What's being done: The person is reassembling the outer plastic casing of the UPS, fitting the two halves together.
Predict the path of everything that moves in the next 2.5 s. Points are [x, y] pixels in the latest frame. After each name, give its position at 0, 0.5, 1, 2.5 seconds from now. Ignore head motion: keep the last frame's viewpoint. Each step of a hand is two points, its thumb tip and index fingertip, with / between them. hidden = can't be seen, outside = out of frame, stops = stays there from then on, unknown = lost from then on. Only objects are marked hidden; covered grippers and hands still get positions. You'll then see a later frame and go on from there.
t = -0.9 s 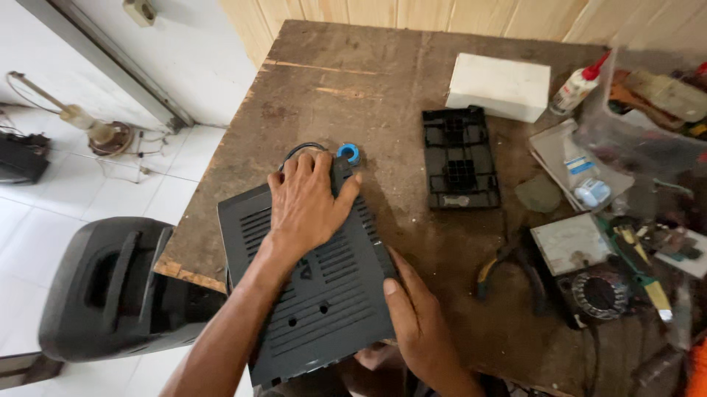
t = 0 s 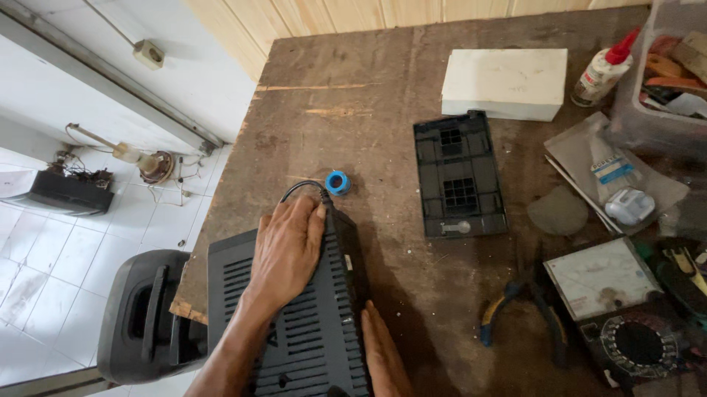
left hand: [325, 218]/[317, 233] [310, 225]/[317, 216] [317, 222]/[315, 236] [230, 264]/[222, 244]
right hand: [334, 394]/[369, 318] [367, 307]/[375, 259] [335, 212]/[323, 208] [299, 223]/[313, 206]

